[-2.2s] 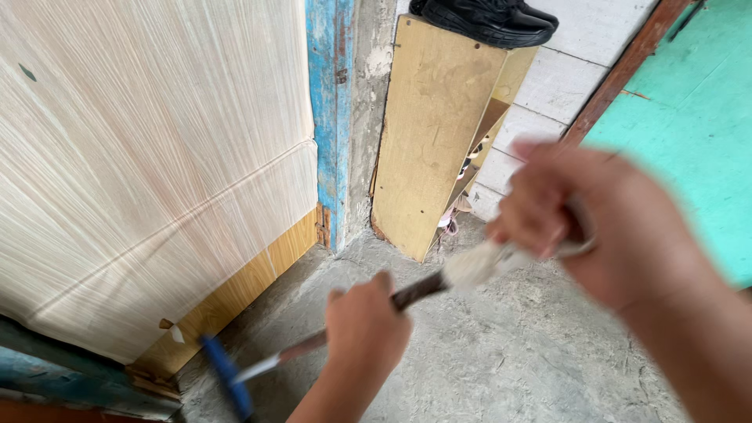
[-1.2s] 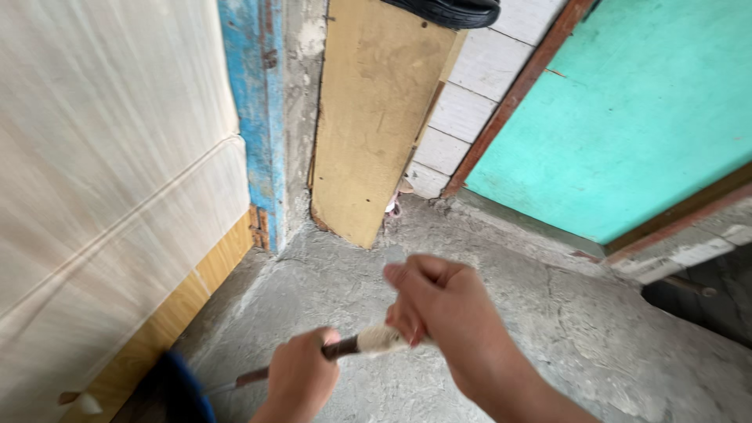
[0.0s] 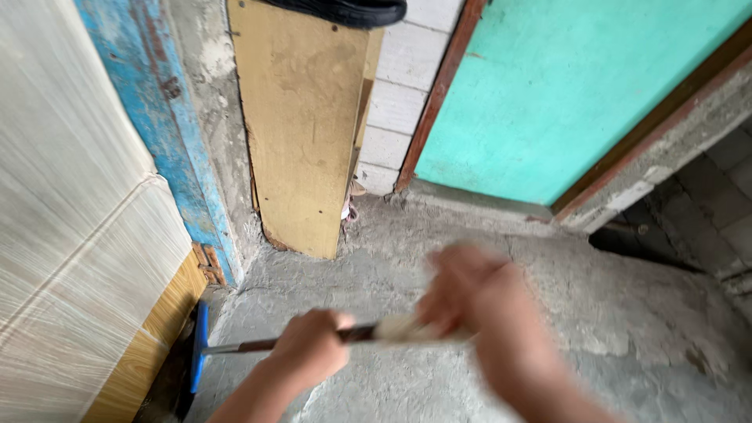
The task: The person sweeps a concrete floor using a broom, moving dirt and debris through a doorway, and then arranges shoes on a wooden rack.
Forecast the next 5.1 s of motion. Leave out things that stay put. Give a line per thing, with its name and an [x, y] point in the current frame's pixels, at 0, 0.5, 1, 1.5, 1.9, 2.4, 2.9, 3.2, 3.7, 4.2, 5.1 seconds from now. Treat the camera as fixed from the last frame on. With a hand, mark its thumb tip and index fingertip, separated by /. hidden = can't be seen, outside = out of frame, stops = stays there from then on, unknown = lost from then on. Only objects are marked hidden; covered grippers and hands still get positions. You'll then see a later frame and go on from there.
broom with blue head and brown handle: [268, 344] [332, 332] [416, 325] [428, 405] outside outside outside outside outside outside outside
left hand: [345, 341]/[353, 345] [387, 333]/[393, 343] [455, 340]/[455, 349] [467, 405]/[468, 419] outside outside outside outside outside outside outside
right hand: [451, 257]/[448, 297] [532, 239]/[555, 285] [489, 325]/[531, 363] [606, 377]/[628, 416] outside outside outside outside outside outside outside

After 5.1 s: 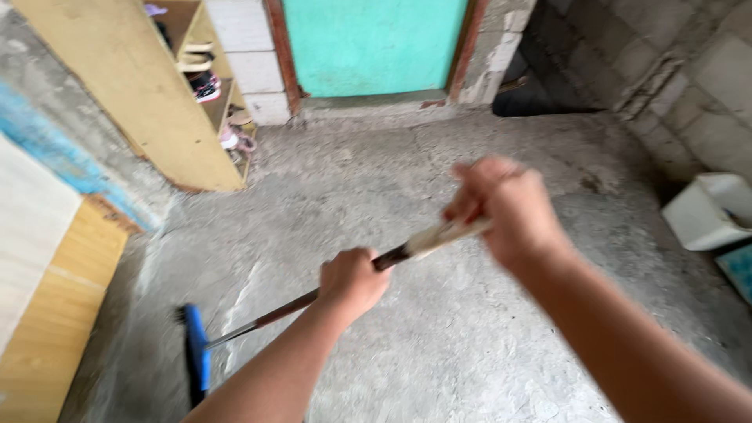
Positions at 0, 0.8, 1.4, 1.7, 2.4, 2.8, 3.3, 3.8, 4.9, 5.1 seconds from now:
broom with blue head and brown handle: [311, 297] [359, 299] [273, 355] [343, 309] [186, 415] [507, 311] [399, 346] [159, 400] [41, 387] outside
left hand: [391, 263]/[377, 275] [449, 264]/[439, 281] [358, 323]/[357, 331] [433, 265]/[435, 274] [314, 373]/[306, 378] [544, 310]/[521, 329] [521, 301]/[498, 324] [279, 348]/[276, 354] [186, 326]/[198, 327] [160, 290]/[174, 294]
right hand: [464, 169]/[452, 182] [480, 175]/[492, 211] [356, 269]/[363, 292] [397, 196]/[434, 232] [296, 309]/[313, 336] [497, 253]/[564, 297] [678, 135]/[714, 205] [251, 292]/[261, 320] [50, 254]/[69, 296] outside

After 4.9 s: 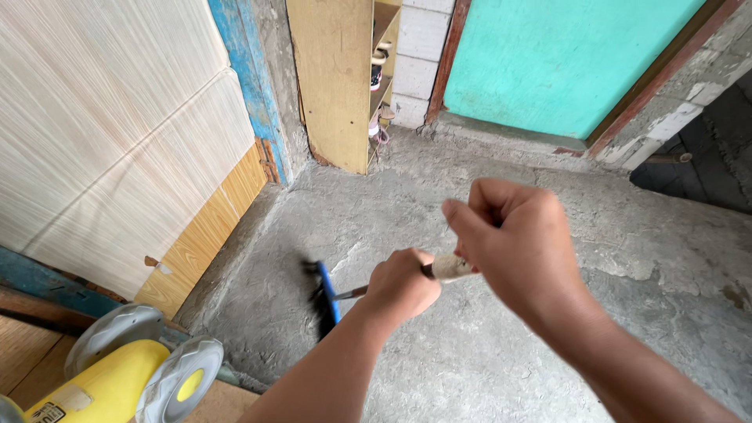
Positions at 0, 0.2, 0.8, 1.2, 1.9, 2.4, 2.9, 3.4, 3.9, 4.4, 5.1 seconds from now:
broom with blue head and brown handle: [363, 290] [366, 267] [346, 281] [301, 287] [384, 276] [366, 331] [401, 314] [507, 301] [506, 312] [723, 351] [624, 370]
left hand: [429, 284]/[431, 288] [436, 251]/[438, 257] [417, 278]/[421, 277] [379, 279]/[380, 288] [457, 258]/[457, 263] [422, 327]/[427, 334] [490, 275]/[483, 300] [518, 308]/[500, 323] [571, 305]/[559, 311] [740, 360]/[710, 371] [650, 355]/[645, 370]
right hand: [464, 208]/[480, 243] [512, 128]/[523, 172] [409, 226]/[431, 255] [434, 196]/[440, 231] [539, 116]/[554, 160] [453, 269]/[476, 305] [597, 138]/[615, 181] [507, 235]/[564, 278] outside outside outside

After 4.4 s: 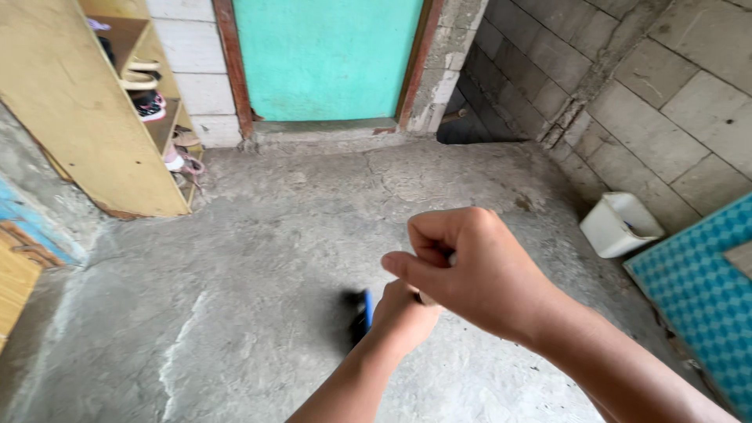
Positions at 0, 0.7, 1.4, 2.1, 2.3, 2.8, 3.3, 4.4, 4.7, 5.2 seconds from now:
broom with blue head and brown handle: [417, 298] [366, 351] [388, 288] [436, 278] [374, 318] [368, 329] [301, 241] [11, 181] [64, 130] [48, 84]
left hand: [451, 294]/[440, 312] [417, 313]/[416, 328] [448, 248]/[434, 260] [451, 301]/[435, 299] [447, 271]/[440, 296] [433, 294]/[423, 316] [379, 216]/[373, 235] [124, 197]/[126, 203] [158, 149]/[157, 159] [134, 100]/[129, 109]
right hand: [398, 264]/[460, 274] [428, 244]/[467, 257] [442, 142]/[454, 171] [480, 169]/[481, 197] [499, 139]/[521, 185] [420, 236]/[460, 261] [429, 87]/[447, 114] [75, 97]/[88, 107] [77, 57]/[93, 68] [137, 15]/[135, 30]

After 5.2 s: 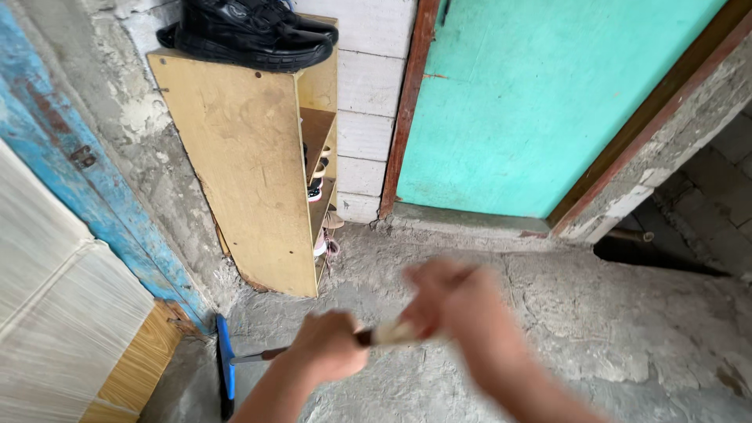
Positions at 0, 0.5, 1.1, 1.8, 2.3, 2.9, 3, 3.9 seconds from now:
broom with blue head and brown handle: [282, 352] [281, 267] [188, 272] [190, 274] [156, 287] [180, 278] [162, 292] [167, 293]
left hand: [365, 343]/[355, 353] [378, 276]/[364, 295] [288, 292]/[273, 308] [281, 304]/[266, 314] [235, 327]/[223, 336] [278, 306]/[263, 320] [250, 323]/[240, 334] [252, 326]/[244, 336]
right hand: [431, 277]/[415, 286] [371, 159]/[384, 203] [256, 185]/[246, 217] [224, 213]/[212, 249] [197, 249]/[186, 279] [279, 206]/[271, 229] [253, 254]/[242, 268] [213, 242]/[199, 270]

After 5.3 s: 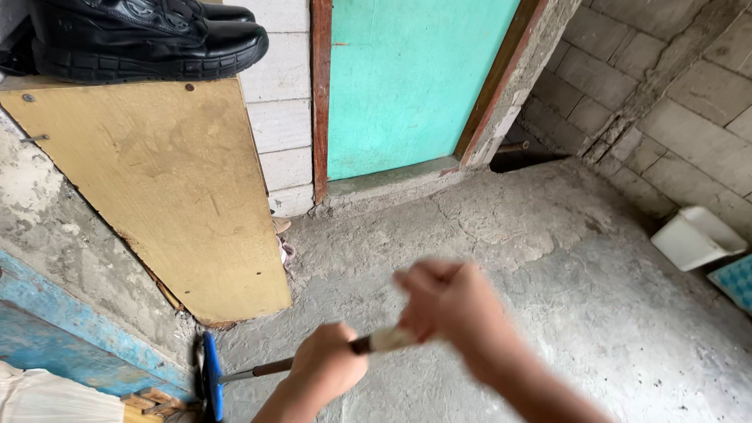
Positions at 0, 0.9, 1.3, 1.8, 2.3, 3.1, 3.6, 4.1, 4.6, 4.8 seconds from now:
broom with blue head and brown handle: [287, 364] [288, 353] [383, 304] [329, 359] [451, 300] [564, 204] [496, 381] [556, 362] outside outside
left hand: [363, 349]/[356, 366] [359, 351]/[351, 365] [460, 303]/[451, 320] [395, 359]/[388, 370] [516, 293]/[507, 314] [554, 212]/[547, 231] [498, 321]/[489, 331] [552, 287]/[539, 301] outside outside
right hand: [401, 275]/[396, 291] [376, 289]/[384, 323] [460, 237]/[467, 272] [424, 298]/[426, 329] [601, 213]/[593, 234] [589, 147]/[594, 168] [537, 218]/[556, 233] [636, 266]/[680, 278] [600, 381]/[615, 390] outside

